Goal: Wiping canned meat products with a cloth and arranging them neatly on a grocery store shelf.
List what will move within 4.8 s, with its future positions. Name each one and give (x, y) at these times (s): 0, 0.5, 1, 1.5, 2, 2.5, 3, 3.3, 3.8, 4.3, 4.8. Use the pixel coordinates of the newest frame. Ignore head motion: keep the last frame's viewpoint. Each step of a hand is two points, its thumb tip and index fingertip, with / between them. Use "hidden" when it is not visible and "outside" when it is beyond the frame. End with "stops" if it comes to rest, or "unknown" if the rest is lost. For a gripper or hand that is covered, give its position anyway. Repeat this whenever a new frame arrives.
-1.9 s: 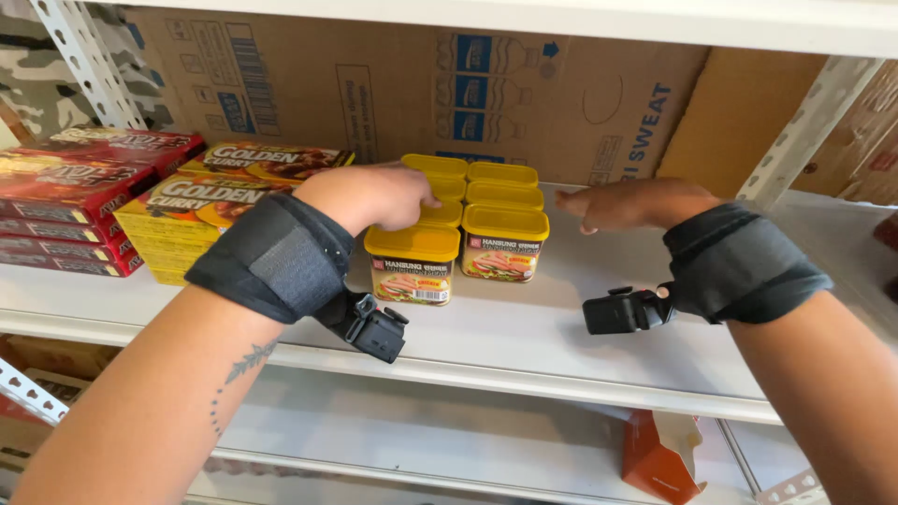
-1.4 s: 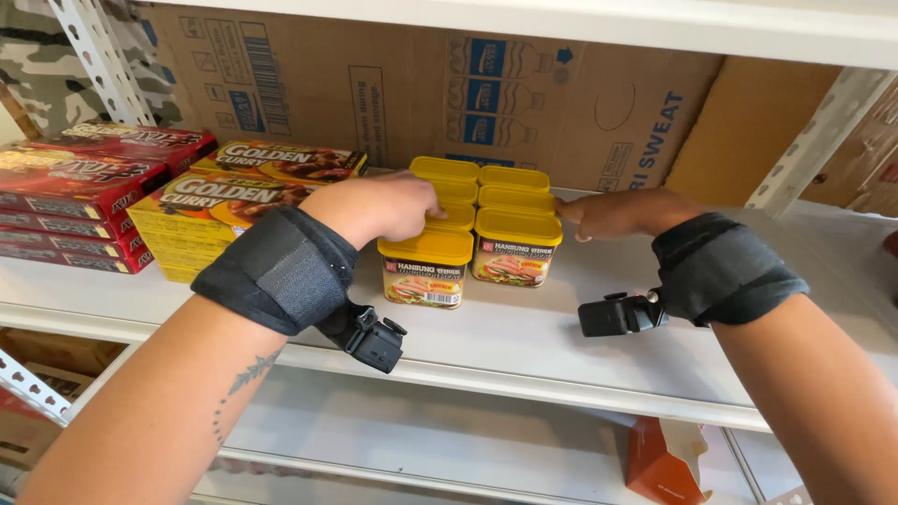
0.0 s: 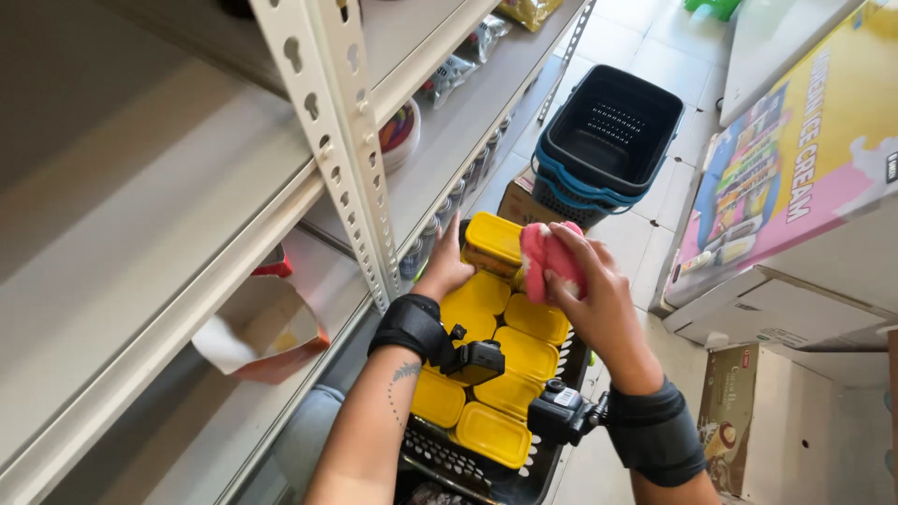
pink and white cloth: (551, 261) (490, 275) (395, 316) (360, 358) (353, 381) (374, 359) (352, 343) (403, 321) (420, 325) (384, 350) (424, 332)
yellow-lidded luncheon meat can: (494, 244) (450, 263) (343, 330) (333, 368) (355, 385) (340, 385) (308, 343) (337, 357) (336, 354) (341, 328) (357, 352)
left hand: (478, 262)/(456, 207) (459, 283)/(442, 251) (369, 351)/(335, 315) (377, 379)/(352, 318) (381, 376)/(360, 328) (382, 390)/(352, 336) (325, 345)/(315, 312) (321, 353)/(336, 324) (287, 342)/(334, 290) (360, 338)/(337, 293) (314, 328)/(333, 304)
right hand: (550, 278)/(557, 226) (492, 291)/(494, 239) (413, 331)/(383, 285) (359, 390)/(345, 368) (363, 414)/(344, 398) (375, 383)/(366, 367) (356, 378)/(334, 355) (407, 322)/(400, 291) (412, 334)/(423, 297) (353, 383)/(372, 324) (403, 355)/(414, 309)

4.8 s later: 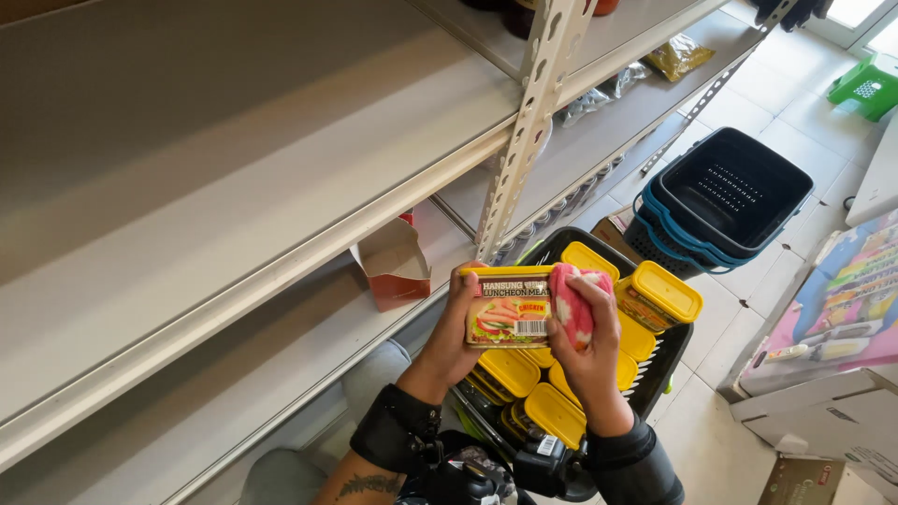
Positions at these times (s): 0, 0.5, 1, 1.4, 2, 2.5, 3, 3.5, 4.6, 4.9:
pink and white cloth: (578, 302) (537, 285) (515, 330) (529, 325) (589, 343) (490, 437) stops
yellow-lidded luncheon meat can: (508, 306) (497, 301) (518, 282) (523, 278) (531, 319) (414, 297) outside outside outside outside
left hand: (474, 278)/(486, 267) (455, 274)/(500, 260) (485, 276)/(488, 267) (495, 276)/(513, 260) (529, 337)/(498, 254) (430, 355)/(373, 218) outside outside outside outside
right hand: (548, 319)/(572, 281) (514, 312)/(509, 281) (514, 371)/(491, 356) (522, 361)/(507, 355) (597, 307)/(589, 266) (506, 302)/(485, 226) outside outside outside outside

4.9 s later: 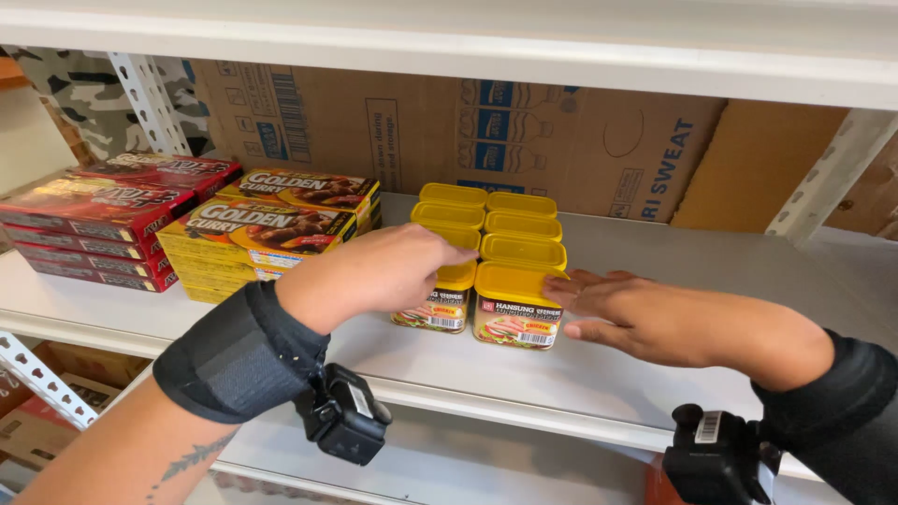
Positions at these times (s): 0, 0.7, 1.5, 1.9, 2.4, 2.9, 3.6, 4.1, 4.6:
left hand: (417, 285)/(475, 262) (401, 304)/(459, 272) (431, 288)/(477, 232) (704, 433)/(768, 386) outside outside outside outside outside
right hand: (566, 336)/(550, 307) (550, 342)/(513, 287) (631, 284)/(597, 218) (846, 465)/(779, 380) outside outside outside outside outside

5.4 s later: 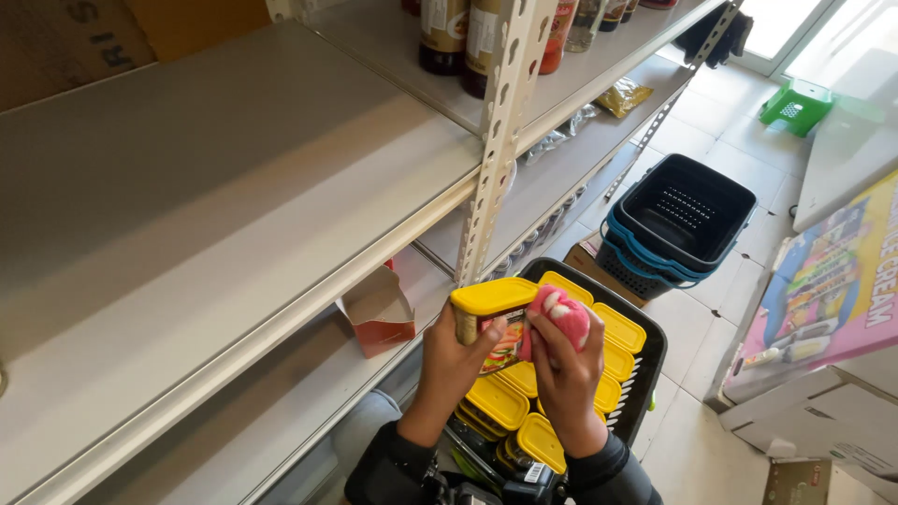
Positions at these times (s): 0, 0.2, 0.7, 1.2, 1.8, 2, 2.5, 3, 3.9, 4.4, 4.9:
pink and white cloth: (558, 318) (566, 330) (654, 343) (660, 337) (679, 333) (662, 328) (567, 350) (562, 352) (552, 382) stops
yellow-lidded luncheon meat can: (495, 320) (527, 306) (615, 334) (609, 298) (626, 322) (610, 326) (573, 306) (563, 305) (383, 340) outside outside
left hand: (503, 320)/(486, 298) (535, 314)/(517, 290) (567, 326)/(585, 291) (606, 321)/(572, 274) (567, 299)/(586, 278) (577, 313)/(586, 293) (514, 295)/(560, 296) (509, 297)/(521, 287) (425, 375)/(380, 258) (91, 386)/outside outside/(12, 370)
right hand: (533, 333)/(536, 312) (541, 344)/(546, 324) (621, 360)/(642, 339) (612, 350)/(648, 328) (643, 339)/(658, 318) (620, 339)/(634, 319) (561, 387)/(552, 379) (554, 384)/(545, 379) (497, 305)/(476, 259) (205, 299)/(138, 262) (154, 310)/(37, 314)

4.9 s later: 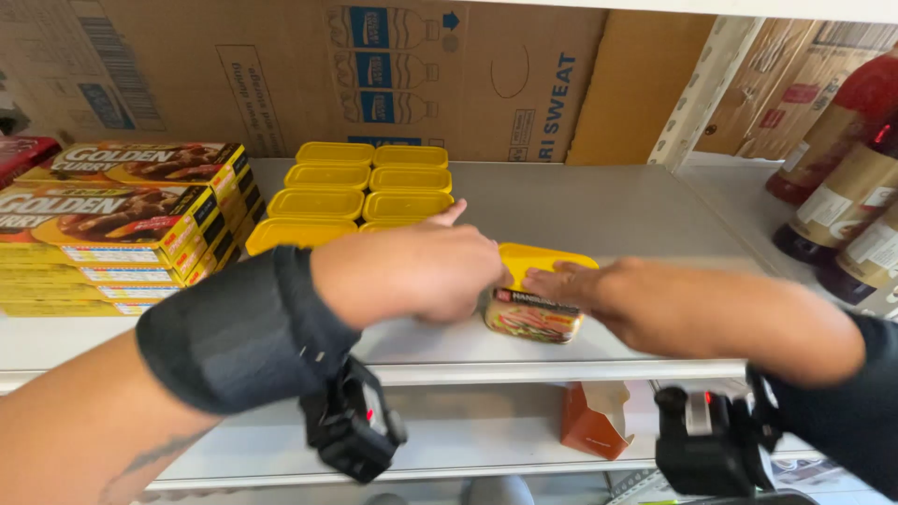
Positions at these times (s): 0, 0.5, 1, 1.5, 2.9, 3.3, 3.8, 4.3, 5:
yellow-lidded luncheon meat can: (539, 293) (504, 222) (484, 194) (476, 195) (516, 198) stops
left hand: (452, 294)/(488, 298) (439, 188)/(459, 197) (405, 173)/(413, 172) (391, 186)/(405, 176) (708, 472)/(757, 466) outside outside outside outside/(703, 494)
right hand: (584, 313)/(515, 277) (529, 215)/(487, 210) (510, 177)/(473, 178) (495, 185)/(465, 181) outside/(794, 449) outside outside outside outside

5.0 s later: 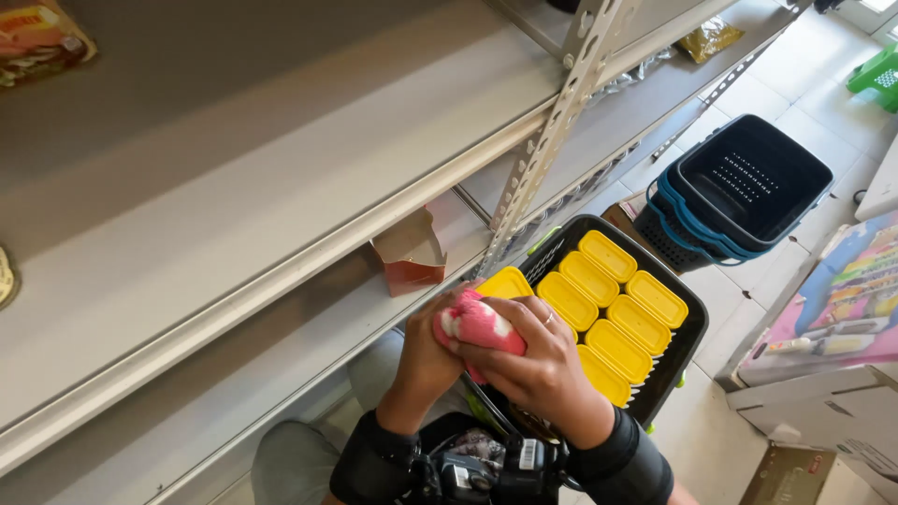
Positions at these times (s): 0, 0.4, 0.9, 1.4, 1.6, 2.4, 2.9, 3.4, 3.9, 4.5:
pink and white cloth: (477, 327) (543, 280) (549, 277) (590, 283) (589, 284) (590, 290) (600, 290) (566, 290) (535, 323) (571, 299)
yellow-lidded luncheon meat can: (498, 292) (468, 297) (478, 304) (518, 280) (530, 279) (519, 280) (534, 293) (523, 297) (529, 270) (529, 270)
left hand: (490, 339)/(475, 287) (472, 302)/(463, 275) (457, 293)/(464, 278) (468, 259)/(518, 252) (492, 265)/(513, 231) (530, 293)/(492, 233) (512, 272)/(511, 233) (498, 260)/(514, 253) (477, 244)/(542, 252) (485, 245)/(549, 248)
right hand: (484, 361)/(465, 340) (522, 309)/(522, 285) (541, 289)/(542, 253) (568, 293)/(588, 265) (564, 294)/(584, 267) (562, 302)/(592, 267) (578, 301)/(600, 268) (544, 304)/(550, 273) (525, 353)/(517, 348) (565, 342)/(552, 327)

